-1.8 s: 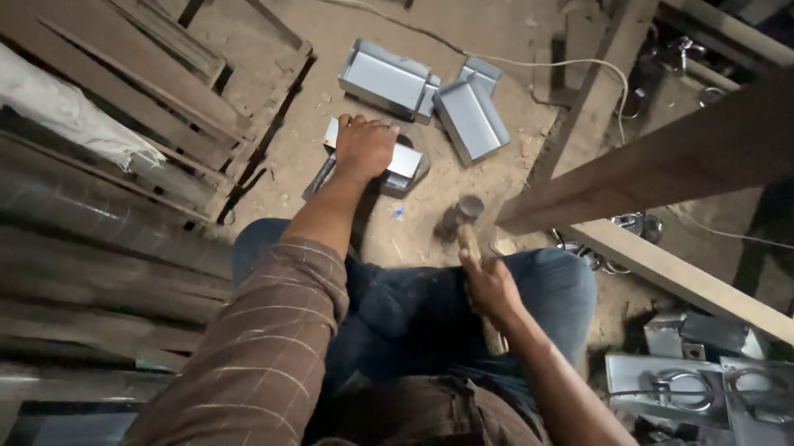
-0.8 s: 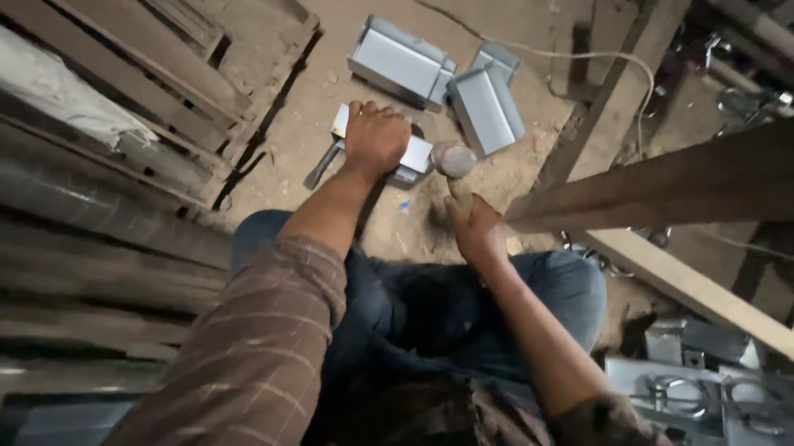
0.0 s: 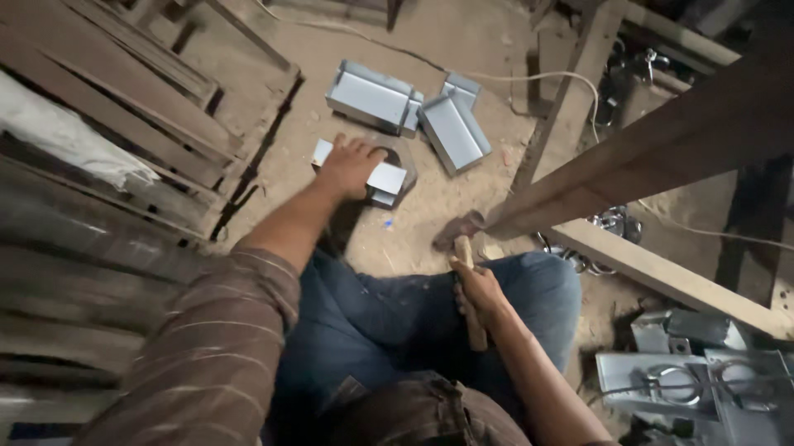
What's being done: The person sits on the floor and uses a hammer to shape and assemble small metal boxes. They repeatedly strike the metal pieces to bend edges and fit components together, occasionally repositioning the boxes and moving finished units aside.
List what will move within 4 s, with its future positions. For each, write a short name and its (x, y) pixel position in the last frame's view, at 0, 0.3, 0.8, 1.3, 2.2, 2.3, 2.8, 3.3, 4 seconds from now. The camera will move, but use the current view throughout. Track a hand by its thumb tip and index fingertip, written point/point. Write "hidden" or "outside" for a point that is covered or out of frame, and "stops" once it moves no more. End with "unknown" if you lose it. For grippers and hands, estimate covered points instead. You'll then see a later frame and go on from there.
gray sheet-metal box: (361, 172) (400, 171) (396, 176) (406, 171) (370, 171) (373, 173) (371, 179) (365, 179) (367, 185)
wooden-handled hammer: (468, 266) (470, 269) (454, 231) (390, 174) (489, 244) (499, 236) (454, 217) (442, 216) (439, 188)
left hand: (365, 186)/(383, 152) (367, 172)/(376, 150) (371, 192)/(362, 159) (381, 193)/(372, 168) (387, 163)/(390, 156) (390, 166)/(392, 157) (384, 175)/(389, 169) (381, 173)/(382, 168) (381, 181)/(384, 165)
right hand: (452, 259)/(454, 276) (454, 265)/(459, 282) (450, 230)/(456, 254) (373, 180)/(400, 198) (478, 235)/(490, 259) (487, 229)/(500, 247) (439, 210)/(451, 219) (431, 209)/(446, 216) (425, 184)/(444, 199)

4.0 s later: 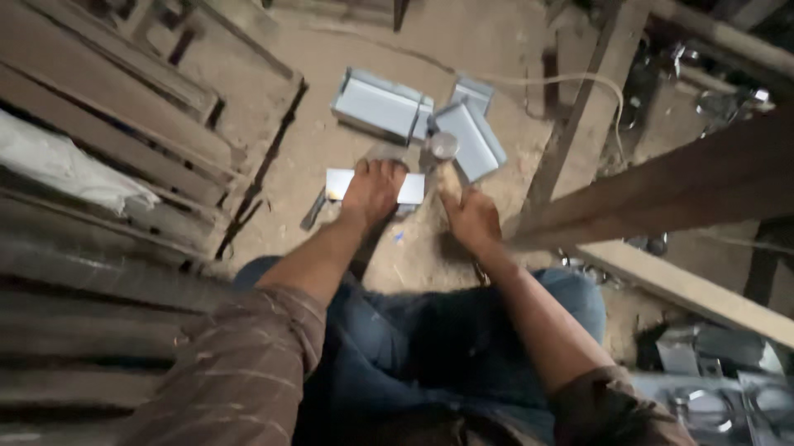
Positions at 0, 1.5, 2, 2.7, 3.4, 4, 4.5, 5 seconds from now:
gray sheet-metal box: (376, 190) (383, 185) (374, 186) (371, 186) (385, 200) (454, 236) (406, 199) (386, 172)
wooden-handled hammer: (454, 195) (487, 285) (483, 279) (456, 211) (454, 247) (445, 270) stops
left hand: (392, 185)/(394, 168) (382, 208)/(389, 202) (391, 167)/(386, 173) (393, 174)/(385, 181) (413, 183)/(398, 185) (446, 230)/(437, 226) (386, 204)/(379, 218) (377, 208)/(370, 203)
right hand: (439, 191)/(459, 205) (468, 276)/(475, 296) (468, 269)/(471, 292) (440, 213)/(454, 219) (443, 241)/(451, 243) (476, 236)/(449, 235) (428, 212)/(421, 210) (411, 189)/(405, 187)

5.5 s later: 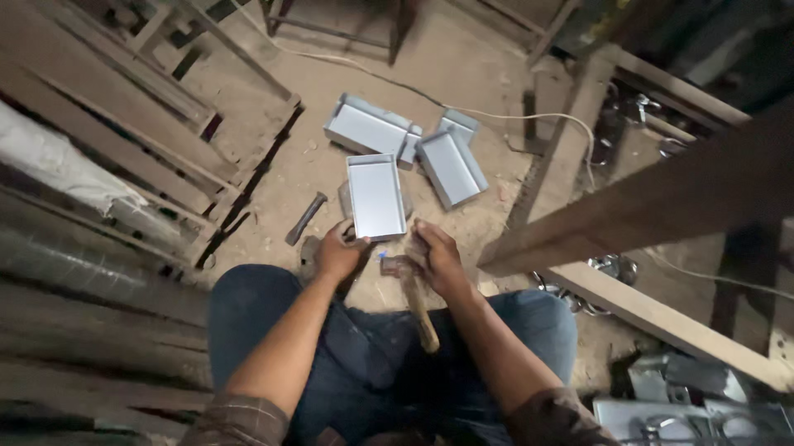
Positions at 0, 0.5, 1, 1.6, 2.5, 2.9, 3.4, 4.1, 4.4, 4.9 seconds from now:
gray sheet-metal box: (376, 197) (405, 200) stops
left hand: (367, 240)/(355, 221) (380, 244)/(373, 218) (383, 257)/(384, 239) (400, 257)/(397, 240) (403, 274)/(393, 234) (402, 274)/(392, 231) (401, 257)/(400, 243) (401, 262)/(398, 242) (402, 261)/(403, 249) (400, 262)/(402, 250)
right hand: (421, 225)/(412, 222) (467, 312)/(456, 304) (464, 300)/(456, 299) (487, 291)/(476, 293) stops

